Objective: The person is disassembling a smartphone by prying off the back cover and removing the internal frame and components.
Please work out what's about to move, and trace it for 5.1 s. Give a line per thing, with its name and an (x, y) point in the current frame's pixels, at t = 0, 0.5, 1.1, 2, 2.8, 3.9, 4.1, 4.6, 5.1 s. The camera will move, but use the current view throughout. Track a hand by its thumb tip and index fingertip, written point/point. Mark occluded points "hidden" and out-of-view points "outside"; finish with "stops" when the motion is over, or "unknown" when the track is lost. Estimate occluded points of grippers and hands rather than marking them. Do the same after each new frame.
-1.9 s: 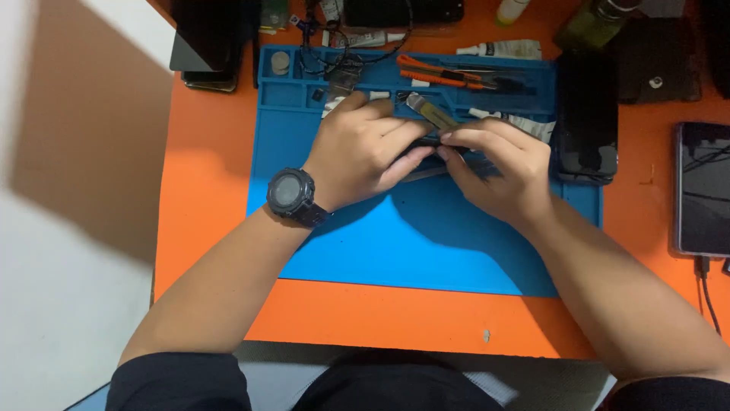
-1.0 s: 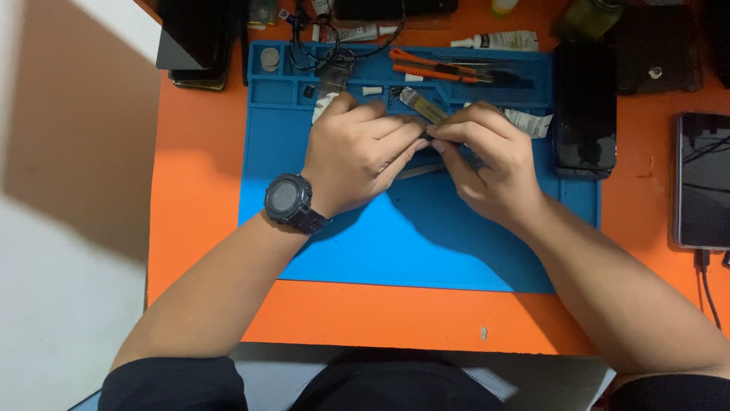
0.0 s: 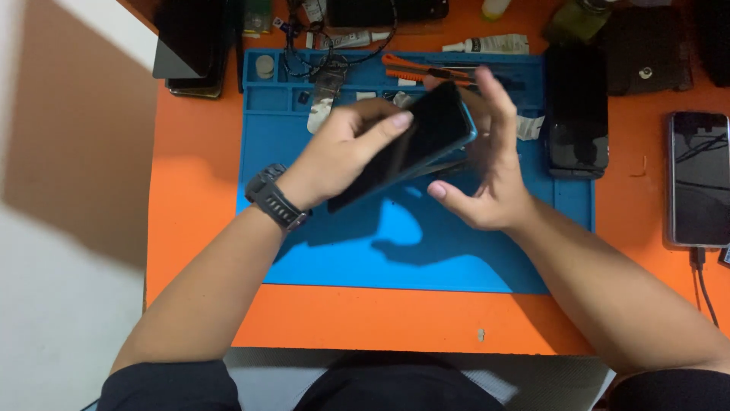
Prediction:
black smartphone with teal edge: (401, 146) (409, 170) (417, 160) (372, 114) (318, 84) (257, 102) stops
left hand: (406, 119)/(416, 130) (419, 136)/(405, 168) (427, 144)/(398, 139) (356, 88)/(357, 67) (294, 58)/(259, 27) (282, 114)/(216, 61) (287, 105)/(222, 65) (291, 106)/(222, 68) (295, 92)/(235, 50)
right hand: (429, 183)/(480, 74) (434, 178)/(435, 115) (440, 189)/(460, 88) (417, 191)/(423, 140) (395, 211)/(399, 138) (423, 148)/(423, 116) (421, 153)/(418, 132) (420, 159)/(423, 154) (439, 136)/(450, 130)

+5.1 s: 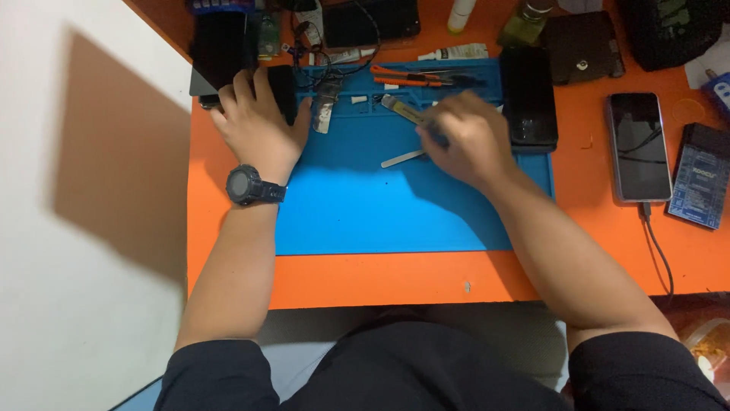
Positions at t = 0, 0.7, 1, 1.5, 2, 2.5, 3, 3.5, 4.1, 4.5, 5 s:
dark blue Samsung smartphone: (528, 97) (527, 96) (532, 93) (438, 89) (409, 74) (413, 65) (423, 82) (400, 89) (395, 107) (380, 107) (390, 108)
left hand: (304, 98)/(259, 69) (316, 99)/(281, 67) (318, 98)/(283, 69) (398, 120)/(390, 99) (401, 129)/(388, 97) (383, 110)/(384, 98) (379, 107)/(379, 93) (379, 113)/(369, 96) (397, 134)/(364, 86) (395, 125)/(374, 92) (388, 134)/(373, 102)
right hand: (419, 124)/(428, 119) (504, 98)/(550, 54) (514, 88)/(559, 51) (469, 90)/(461, 85) (419, 93)/(421, 73) (429, 95)/(418, 78) (440, 90)/(477, 34) (441, 86)/(468, 47) (442, 90)/(437, 72) (424, 99)/(414, 88) (439, 98)/(437, 70)

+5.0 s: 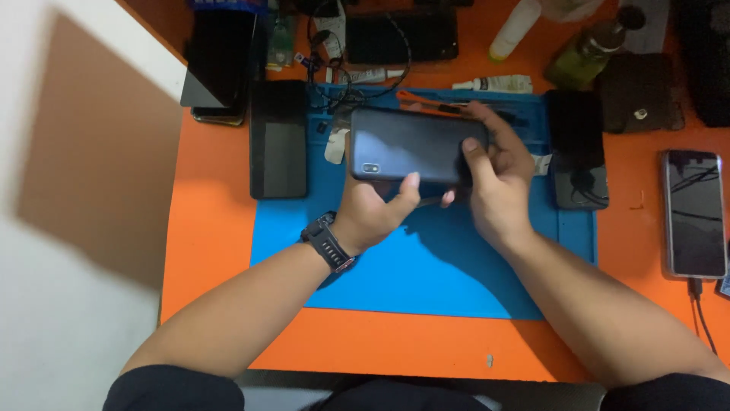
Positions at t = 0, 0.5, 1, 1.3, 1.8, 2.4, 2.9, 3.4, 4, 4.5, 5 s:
dark blue Samsung smartphone: (420, 147) (456, 182) (473, 193) (444, 162) (417, 149) (442, 213) (396, 146) (373, 164) (400, 182) (398, 182) (381, 164)
left hand: (416, 180)/(401, 142) (450, 205)/(453, 184) (462, 224)/(491, 225) (425, 169)/(429, 153) (431, 166)/(378, 98) (474, 287)/(493, 272) (384, 138)/(386, 107) (325, 100)/(407, 135) (359, 121)/(443, 149) (358, 125)/(438, 146) (358, 125)/(398, 131)
right hand: (478, 140)/(479, 107) (499, 154)/(506, 111) (517, 154)/(501, 121) (492, 156)/(493, 115) (436, 167)/(449, 159) (427, 179)/(434, 169) (405, 202)/(435, 147) (382, 247)/(369, 217) (391, 247)/(404, 205) (403, 236)/(428, 190) (389, 231)/(390, 185)

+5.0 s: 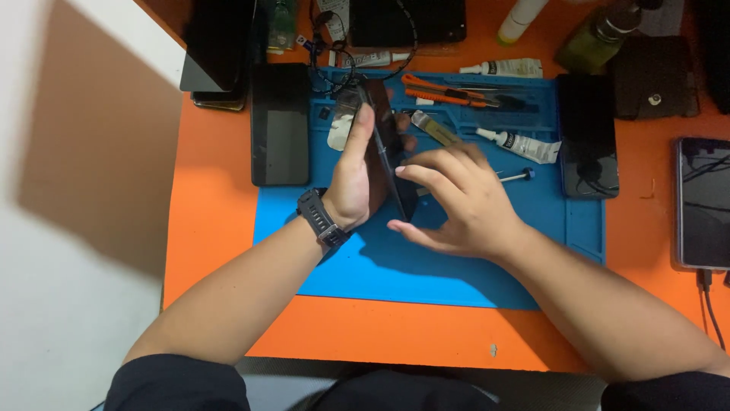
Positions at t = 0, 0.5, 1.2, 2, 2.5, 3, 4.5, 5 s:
dark blue Samsung smartphone: (386, 148) (417, 154) (418, 154) (460, 148) (371, 128) (371, 127) (334, 126) (339, 130)
left hand: (362, 108)/(403, 114) (426, 153)/(415, 90) (417, 143)/(421, 104) (432, 148)/(392, 82) (359, 100)/(372, 100) (346, 95)/(349, 87) (312, 96)/(362, 145) (318, 99)/(365, 102)
right hand: (393, 217)/(395, 170) (399, 217)/(419, 165) (400, 235)/(424, 165) (508, 145)/(488, 171) (516, 145)/(482, 120) (456, 126)/(466, 106) (414, 131)/(418, 121) (408, 118)/(406, 120)

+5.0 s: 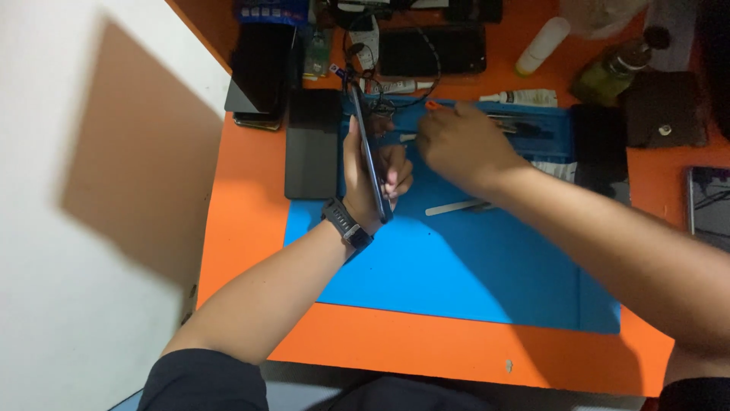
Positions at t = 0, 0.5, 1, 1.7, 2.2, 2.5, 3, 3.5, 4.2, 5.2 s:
dark blue Samsung smartphone: (370, 151) (379, 152) (407, 155) (415, 168) (419, 170) (418, 168) (413, 164) (403, 149) (411, 160) (405, 152)
left hand: (352, 122)/(394, 126) (359, 124)/(394, 132) (424, 138)/(414, 115) (440, 162)/(420, 125) (444, 164)/(422, 122) (446, 160)/(424, 127) (442, 152)/(417, 120) (439, 145)/(392, 106) (452, 163)/(396, 115) (442, 139)/(397, 110)
right hand: (430, 141)/(429, 142) (421, 142)/(424, 140) (449, 200)/(447, 194) (452, 215)/(459, 212) (449, 213)/(453, 212) (454, 208)/(459, 211) (465, 171)/(462, 155) (440, 209)/(440, 197) (462, 205)/(460, 204) (453, 196)/(452, 177)

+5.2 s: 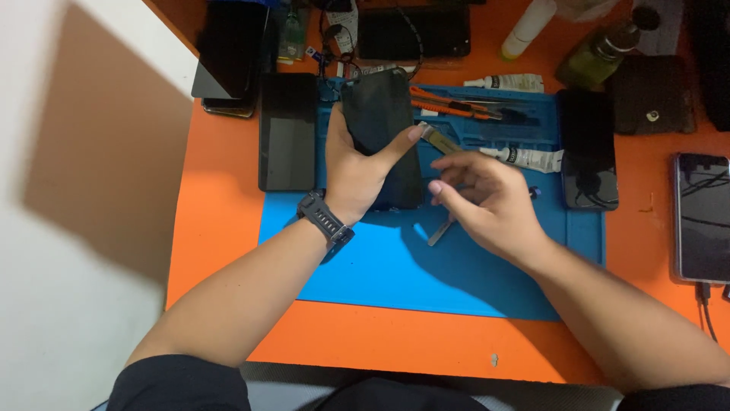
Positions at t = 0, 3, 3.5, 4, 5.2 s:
dark blue Samsung smartphone: (383, 139) (444, 124) (391, 155) (375, 148) (375, 142)
left hand: (421, 125)/(374, 95) outside (400, 145)/(398, 120) (383, 133)/(379, 119) (382, 136)/(383, 117)
right hand: (434, 186)/(434, 166) (463, 178)/(470, 128) (457, 187)/(445, 168) (452, 211)/(454, 199) (461, 171)/(462, 144)

